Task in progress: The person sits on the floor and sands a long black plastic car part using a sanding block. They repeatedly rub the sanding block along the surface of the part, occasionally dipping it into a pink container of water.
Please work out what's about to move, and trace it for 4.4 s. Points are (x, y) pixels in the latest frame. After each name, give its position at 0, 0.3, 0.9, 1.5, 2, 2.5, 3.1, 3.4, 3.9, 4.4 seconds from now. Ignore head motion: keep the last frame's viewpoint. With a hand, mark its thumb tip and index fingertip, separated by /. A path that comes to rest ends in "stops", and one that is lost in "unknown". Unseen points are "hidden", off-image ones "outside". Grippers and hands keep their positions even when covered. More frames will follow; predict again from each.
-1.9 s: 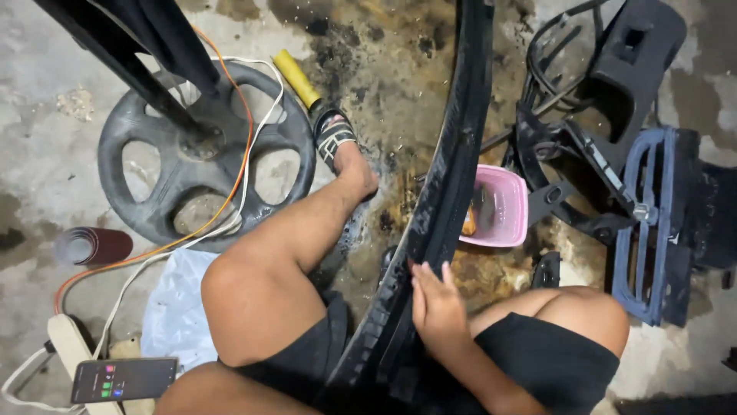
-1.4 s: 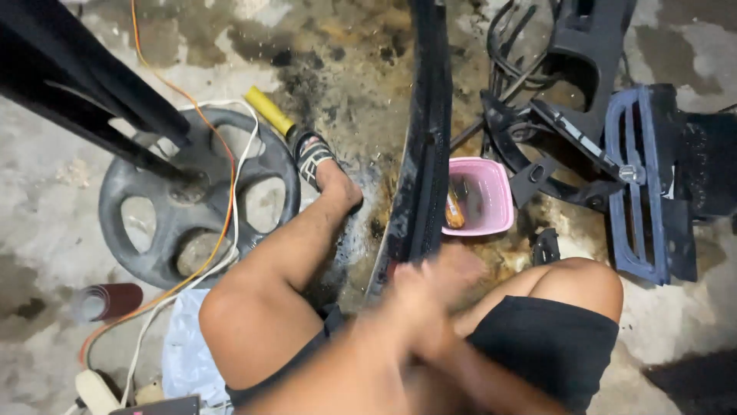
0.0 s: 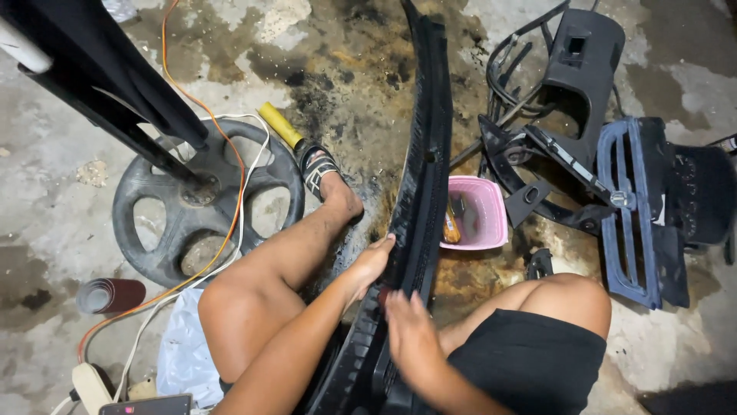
long black plastic car cowl panel: (417, 225) (418, 224) (420, 224) (416, 220) (414, 217) (417, 216) (411, 218) (416, 213) (414, 214) (417, 208)
small reddish sanding block: (386, 297) (394, 272) (394, 281) (403, 222) (395, 251) (397, 263) (408, 204) (403, 230) (414, 177) (416, 162)
right hand: (395, 318)/(386, 299) (398, 288)/(393, 269) (406, 298)/(399, 274) (408, 237)/(404, 224) (406, 265)/(398, 246) (404, 275)/(397, 259) (415, 218)/(411, 206) (410, 246)/(405, 231) (421, 189)/(416, 180) (422, 173)/(417, 165)

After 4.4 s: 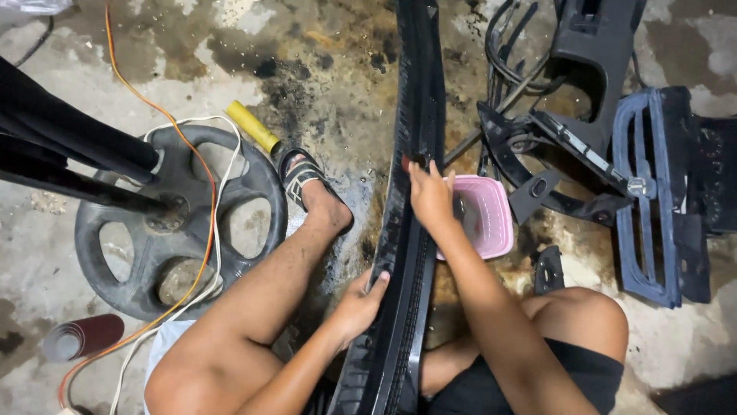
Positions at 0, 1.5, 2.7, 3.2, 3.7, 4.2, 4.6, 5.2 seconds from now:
small reddish sanding block: (408, 165) (414, 157) (486, 210) (472, 224) (449, 207) (403, 214) (410, 175) (410, 156)
left hand: (387, 272)/(391, 268) (399, 275)/(406, 271) (385, 258)/(398, 261) (386, 262)/(390, 255) (385, 262)/(390, 253) (382, 266)/(397, 260) stops
right hand: (416, 177)/(409, 167) (420, 170)/(415, 161) (492, 209)/(486, 205) (477, 229)/(465, 231) (454, 211)/(445, 200) (409, 235)/(404, 212) (415, 190)/(408, 176) (416, 172)/(413, 158)

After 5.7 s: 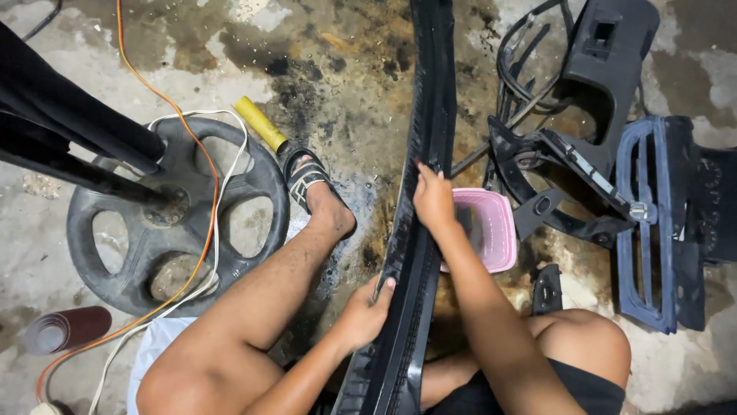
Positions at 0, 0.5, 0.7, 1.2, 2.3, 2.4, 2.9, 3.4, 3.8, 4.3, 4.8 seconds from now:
small reddish sanding block: (418, 166) (413, 195) (421, 163) (414, 190) (399, 257) (393, 306) (417, 176) (413, 214) (401, 270) (424, 160) (409, 237)
left hand: (392, 278)/(402, 276) (394, 283)/(401, 282) (395, 287)/(399, 282) (396, 282)/(402, 281) (382, 274)/(391, 272) (384, 273)/(390, 273) (389, 270)/(397, 278) (389, 270)/(396, 280) (384, 265)/(396, 276) (394, 274)/(399, 285) (388, 267)/(398, 280)
right hand: (422, 177)/(418, 163) (419, 215)/(415, 194) (422, 173)/(423, 158) (421, 207)/(414, 190) (406, 280)/(401, 256) (406, 327)/(393, 298) (421, 195)/(417, 183) (417, 231)/(414, 214) (407, 292)/(398, 272) (426, 167)/(422, 160) (416, 256)/(411, 236)

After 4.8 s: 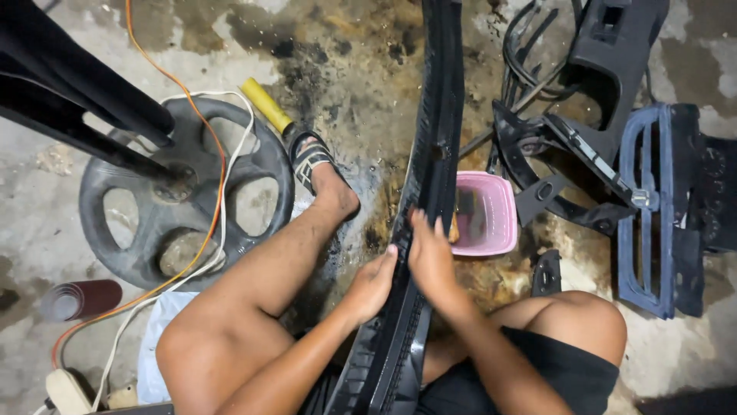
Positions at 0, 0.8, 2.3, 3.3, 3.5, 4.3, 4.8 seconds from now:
long black plastic car cowl panel: (426, 217) (423, 222) (415, 227) (416, 238) stops
small reddish sanding block: (413, 216) (412, 215) (409, 218) (382, 336) (371, 383) outside (361, 380)
left hand: (393, 240)/(402, 256) (392, 237)/(398, 260) (383, 232)/(393, 255) (376, 243)/(391, 243) (376, 248)/(390, 244) stops
right hand: (419, 234)/(415, 215) (418, 235)/(414, 213) (416, 235)/(410, 220) (401, 359)/(387, 328) (370, 389)/(374, 397) outside (370, 401)/(354, 399)

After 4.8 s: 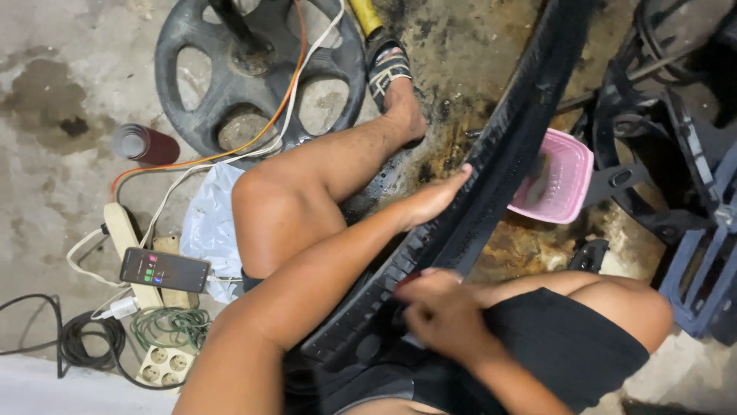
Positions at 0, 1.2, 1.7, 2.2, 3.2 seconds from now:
small reddish sanding block: (408, 284) (410, 282) (392, 301) (417, 279) (419, 272)
right hand: (411, 304)/(398, 297) (419, 302)/(405, 301) (390, 327)/(387, 322) (419, 298)/(409, 294) (419, 286)/(407, 288)

